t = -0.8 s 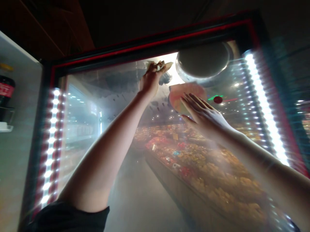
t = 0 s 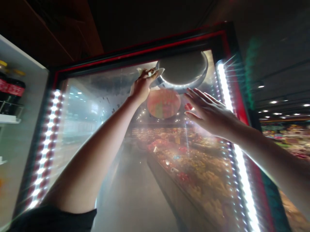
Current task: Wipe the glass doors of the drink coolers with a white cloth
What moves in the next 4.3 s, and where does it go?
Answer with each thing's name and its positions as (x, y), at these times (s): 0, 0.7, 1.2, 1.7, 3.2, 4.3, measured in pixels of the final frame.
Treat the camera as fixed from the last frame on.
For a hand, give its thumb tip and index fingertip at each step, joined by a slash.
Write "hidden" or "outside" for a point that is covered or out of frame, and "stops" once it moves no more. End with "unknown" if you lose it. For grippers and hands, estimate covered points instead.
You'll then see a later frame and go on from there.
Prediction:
white cloth: (151, 73) (175, 72) (190, 69) (201, 61) (202, 83) (176, 87)
left hand: (161, 85)/(163, 72) (177, 80)/(184, 70) (190, 78)/(198, 68) (206, 66)/(208, 60) (206, 88)/(209, 81) (170, 92)/(184, 87)
right hand: (185, 112)/(179, 92) (200, 111)/(193, 93) (204, 113)/(199, 97) (212, 115)/(204, 100) (218, 118)/(213, 102) (194, 119)/(185, 101)

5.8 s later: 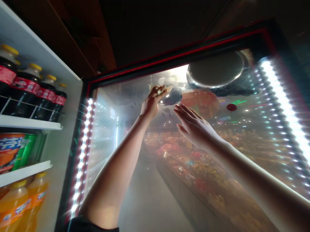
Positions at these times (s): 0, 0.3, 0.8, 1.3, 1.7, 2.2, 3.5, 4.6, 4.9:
white cloth: (160, 92) (163, 98) (153, 98) (138, 99) (135, 103) (126, 104) (112, 109) (104, 110) (105, 116)
left hand: (157, 100)/(171, 88) (155, 105)/(172, 97) (146, 106)/(161, 97) (137, 105)/(146, 98) (132, 109)/(142, 101) (123, 110)/(134, 103) (109, 115)/(119, 108) (102, 118)/(107, 108) (102, 123)/(110, 112)
right hand: (179, 123)/(171, 106) (173, 124)/(167, 107) (165, 124)/(158, 108) (158, 124)/(150, 111) (146, 126)/(140, 114) (141, 127)/(135, 112) (119, 130)/(114, 114) stops

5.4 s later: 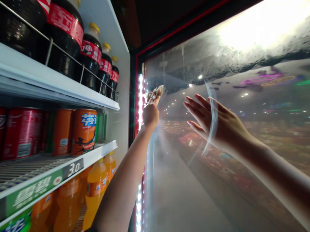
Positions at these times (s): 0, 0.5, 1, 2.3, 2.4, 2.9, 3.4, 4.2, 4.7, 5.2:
white cloth: (154, 95) (156, 92) (163, 92) (183, 88) (183, 90) (197, 90) (217, 86) (224, 80) (240, 82) (262, 80)
left hand: (152, 106)/(161, 90) (155, 104)/(165, 88) (161, 104)/(173, 85) (179, 100)/(195, 84) (184, 102)/(198, 84) (193, 101)/(215, 81) (211, 98)/(237, 75) (219, 96)/(246, 67) (236, 98)/(274, 67) (258, 94)/(300, 65)
right hand: (191, 120)/(184, 99) (195, 118)/(192, 98) (194, 119)/(189, 98) (226, 129)/(232, 106) (225, 129)/(233, 106) (227, 126)/(239, 102) (255, 127)/(282, 98) (273, 126)/outside (285, 127)/outside (289, 128)/outside

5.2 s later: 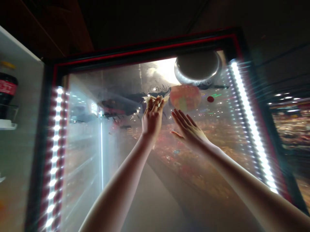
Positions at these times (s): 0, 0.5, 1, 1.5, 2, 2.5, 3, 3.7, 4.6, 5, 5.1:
white cloth: (155, 101) (163, 98) (175, 96) (186, 97) (198, 96) (209, 93) (211, 94) (214, 99) (211, 101) (205, 103) (204, 102)
left hand: (156, 110)/(168, 94) (163, 107)/(177, 91) (176, 104)/(187, 89) (187, 103)/(196, 90) (197, 104)/(210, 88) (208, 98)/(216, 87) (212, 99)/(222, 88) (210, 110)/(228, 93) (209, 111)/(228, 95) (201, 112)/(217, 103) (201, 111)/(217, 100)
right hand: (172, 131)/(175, 112) (186, 127)/(194, 107) (194, 126)/(204, 105) (211, 120)/(219, 99) (228, 113)/(229, 94) (232, 112)/(234, 93) (231, 113)/(239, 91) (232, 114)/(238, 92) (233, 114)/(237, 94) (233, 117)/(235, 97) (230, 119)/(231, 99)

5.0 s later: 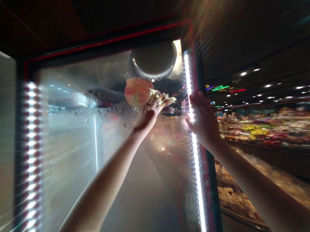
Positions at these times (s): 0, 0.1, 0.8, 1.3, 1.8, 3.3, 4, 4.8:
white cloth: (161, 99) (161, 99) (144, 108) (132, 108) (120, 111) (96, 113) (89, 110) (69, 115)
left hand: (158, 109)/(173, 100) (158, 108)/(172, 97) (140, 116)/(156, 108) (128, 114)/(143, 105) (118, 117)/(128, 108) (92, 120)/(103, 112) (87, 121)/(96, 109) (67, 123)/(77, 114)
right hand: (186, 114)/(186, 95) (182, 116)/(179, 97) (160, 124)/(156, 105) (147, 124)/(142, 104) (137, 128)/(134, 112) (105, 140)/(102, 124) (92, 143)/(90, 127) (80, 145)/(69, 132)

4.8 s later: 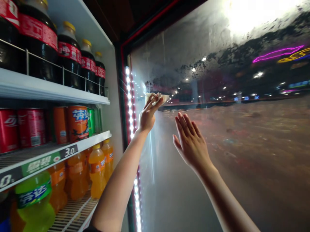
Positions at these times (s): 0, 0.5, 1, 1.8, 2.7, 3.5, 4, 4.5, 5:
white cloth: (156, 99) (145, 99) (142, 104) (144, 115) (152, 120) (163, 115) (177, 115) (190, 115) (206, 116)
left hand: (153, 109)/(166, 98) (142, 108)/(152, 98) (138, 111)/(148, 101) (143, 125)/(147, 111) (152, 129)/(159, 115) (163, 126)/(172, 111) (177, 127)/(189, 112) (188, 128)/(204, 110) (204, 129)/(226, 111)
right hand: (175, 134)/(180, 117) (170, 133)/(169, 118) (169, 134)/(170, 118) (174, 138)/(169, 121) (183, 146)/(187, 128) (189, 148)/(190, 130) (212, 149)/(219, 130) (238, 152)/(239, 131) (262, 150)/(258, 127)

